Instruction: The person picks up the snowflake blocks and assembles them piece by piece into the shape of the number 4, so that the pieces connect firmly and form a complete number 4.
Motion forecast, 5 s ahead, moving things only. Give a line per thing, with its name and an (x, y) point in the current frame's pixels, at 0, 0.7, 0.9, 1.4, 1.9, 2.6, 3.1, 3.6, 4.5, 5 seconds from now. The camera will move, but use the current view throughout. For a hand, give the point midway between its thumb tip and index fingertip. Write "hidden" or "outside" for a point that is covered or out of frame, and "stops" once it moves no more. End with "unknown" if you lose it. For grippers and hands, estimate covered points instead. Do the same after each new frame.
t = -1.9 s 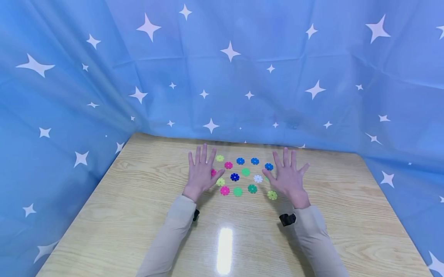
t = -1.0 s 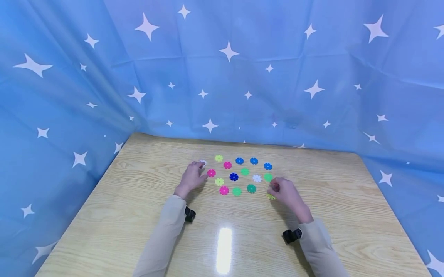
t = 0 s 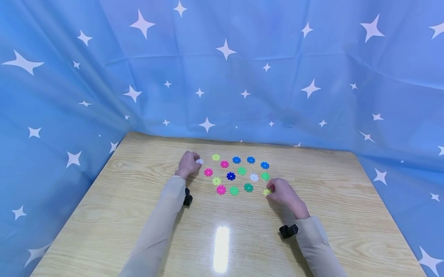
white snowflake block: (199, 162) (198, 162) (199, 161) (203, 161) (212, 162) (223, 167) (229, 171) (230, 172) stops
yellow snowflake block: (267, 192) (268, 192) (268, 191) (267, 190) (261, 183) (249, 175) (242, 173) (239, 174) stops
left hand: (205, 161) (203, 163) (203, 163) (208, 161) (216, 163) (228, 169) (234, 171) (235, 173) stops
right hand: (272, 194) (273, 194) (275, 192) (275, 190) (270, 183) (258, 175) (250, 173) (248, 173) stops

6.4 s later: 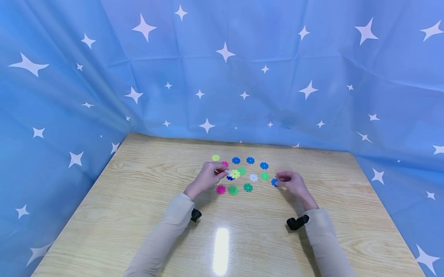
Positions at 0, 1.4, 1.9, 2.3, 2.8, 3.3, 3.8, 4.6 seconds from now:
blue snowflake block: (275, 182) (272, 179) (261, 176) (251, 175) (244, 174) (242, 174) stops
right hand: (282, 179) (280, 178) (269, 175) (260, 175) (252, 173) (251, 174) stops

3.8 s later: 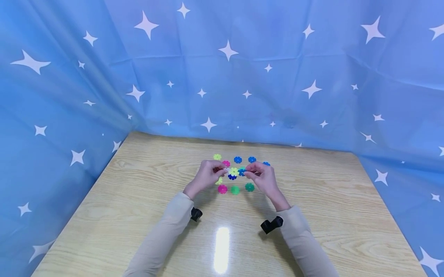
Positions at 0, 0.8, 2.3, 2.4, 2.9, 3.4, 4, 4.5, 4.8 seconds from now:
white snowflake block: (227, 170) (227, 171) (222, 163) (221, 163) (215, 161) (214, 159) stops
yellow snowflake block: (234, 172) (234, 173) (230, 164) (229, 163) (224, 162) (223, 160) stops
blue snowflake block: (242, 172) (242, 172) (237, 164) (237, 163) (232, 162) (231, 160) stops
left hand: (233, 171) (233, 172) (243, 167) (242, 167) (238, 165) (236, 164) stops
right hand: (250, 172) (250, 173) (245, 163) (245, 162) (254, 161) (270, 170) (271, 175) stops

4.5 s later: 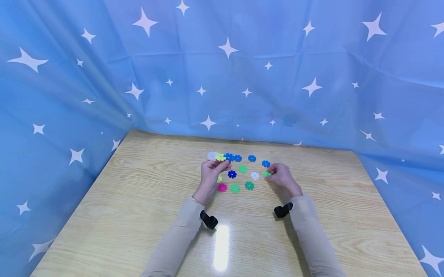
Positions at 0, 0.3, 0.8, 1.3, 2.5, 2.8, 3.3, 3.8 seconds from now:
light green snowflake block: (266, 174) (267, 174) (267, 175) (264, 173) (243, 163) (242, 164) (239, 166) (238, 166)
right hand: (272, 176) (273, 176) (273, 177) (273, 172) (252, 160) (249, 161) (246, 163) (245, 164)

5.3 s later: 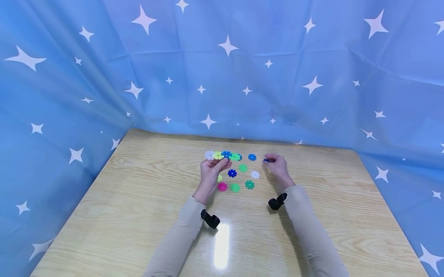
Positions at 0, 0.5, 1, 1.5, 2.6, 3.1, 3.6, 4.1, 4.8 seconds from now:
white snowflake block: (210, 155) (209, 155) (209, 154) (208, 155) (209, 155) (209, 156) (209, 155) (205, 150) (198, 152)
yellow snowflake block: (219, 155) (218, 155) (218, 154) (217, 155) (217, 155) (218, 155) (217, 154) (214, 151) (207, 152)
blue snowflake block: (227, 155) (227, 154) (225, 154) (225, 154) (226, 154) (226, 155) (226, 153) (221, 151) (214, 152)
light green snowflake block: (235, 157) (235, 157) (234, 156) (234, 156) (234, 156) (234, 157) (233, 155) (230, 154) (223, 155)
blue snowflake block: (266, 161) (266, 163) (269, 166) (263, 162) (244, 157) (243, 158) (242, 155) (237, 155) (230, 155)
right hand: (270, 160) (272, 163) (274, 164) (270, 160) (253, 157) (251, 157) (250, 156) (245, 154) (248, 153)

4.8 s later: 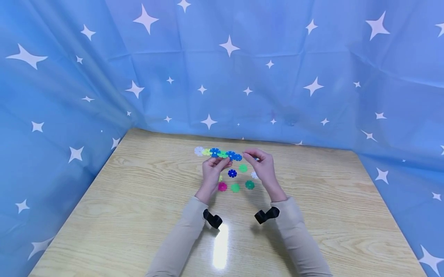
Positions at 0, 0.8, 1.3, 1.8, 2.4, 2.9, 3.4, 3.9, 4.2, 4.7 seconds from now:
white snowflake block: (254, 175) (254, 175) (255, 174) (256, 171) (247, 166) (240, 161) (239, 162) (240, 161) (239, 158) (235, 156)
right hand: (249, 153) (260, 173) (262, 175) (263, 169) (253, 163) (248, 159) (246, 160) (247, 160) (250, 160) (255, 178)

